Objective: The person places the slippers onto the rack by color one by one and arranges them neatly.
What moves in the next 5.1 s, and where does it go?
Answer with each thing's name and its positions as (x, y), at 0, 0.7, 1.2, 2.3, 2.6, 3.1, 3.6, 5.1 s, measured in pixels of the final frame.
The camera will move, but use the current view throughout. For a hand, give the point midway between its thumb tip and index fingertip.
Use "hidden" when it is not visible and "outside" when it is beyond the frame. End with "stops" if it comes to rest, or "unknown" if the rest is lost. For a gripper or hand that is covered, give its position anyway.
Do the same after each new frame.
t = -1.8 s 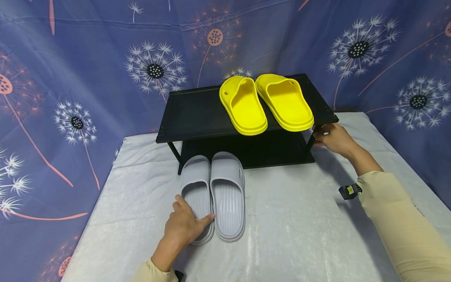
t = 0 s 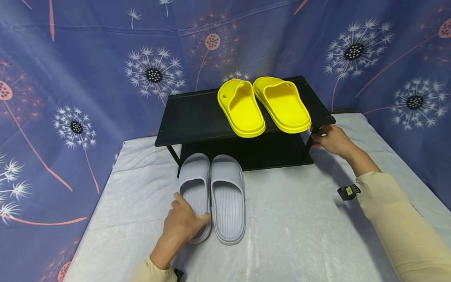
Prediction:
gray left-foot slipper: (195, 197) (194, 185) (195, 177) (197, 164) (197, 162) (196, 158) (197, 154) (197, 151)
left hand: (195, 207) (195, 195) (197, 188) (198, 175) (197, 171) (196, 167) (198, 161) (198, 157)

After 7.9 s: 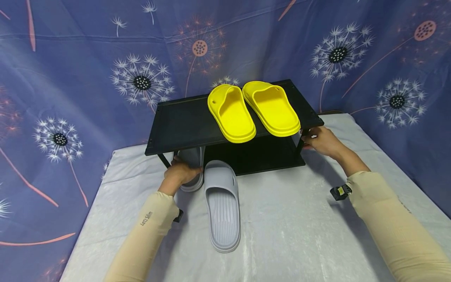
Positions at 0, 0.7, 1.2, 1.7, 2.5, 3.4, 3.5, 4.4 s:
left hand: (190, 162) (191, 161) (190, 162) (194, 166) (200, 169) (207, 177) (208, 179) (216, 192)

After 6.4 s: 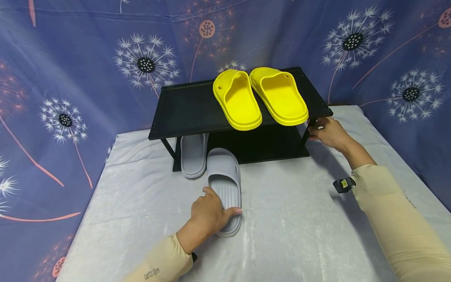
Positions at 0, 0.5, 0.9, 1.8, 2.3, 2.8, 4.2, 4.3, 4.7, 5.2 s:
gray right-foot slipper: (224, 191) (224, 191) (224, 190) (226, 188) (227, 187) (225, 186) (226, 174) (226, 172) (226, 169) (225, 164)
left hand: (226, 200) (228, 200) (228, 201) (228, 199) (226, 199) (224, 198) (225, 184) (225, 183) (225, 179) (224, 175)

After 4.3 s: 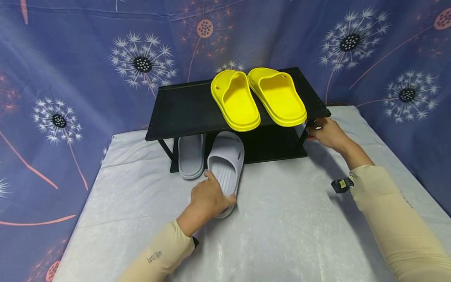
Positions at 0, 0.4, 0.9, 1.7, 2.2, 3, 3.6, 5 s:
gray right-foot slipper: (225, 173) (224, 170) (223, 165) (224, 160) (223, 155) (221, 151) (220, 148) (223, 143)
left hand: (223, 184) (223, 180) (223, 176) (223, 171) (223, 165) (222, 159) (222, 157) (228, 149)

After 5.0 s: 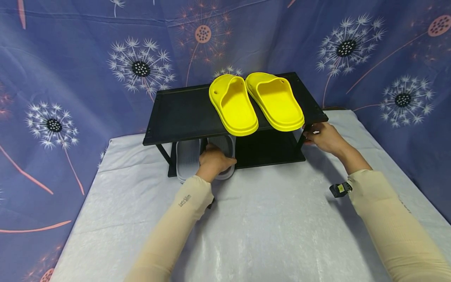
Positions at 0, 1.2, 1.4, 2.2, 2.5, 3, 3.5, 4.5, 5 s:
left hand: (226, 153) (226, 153) (226, 153) (225, 151) (225, 152) (224, 152) (221, 153) (197, 156) (186, 157)

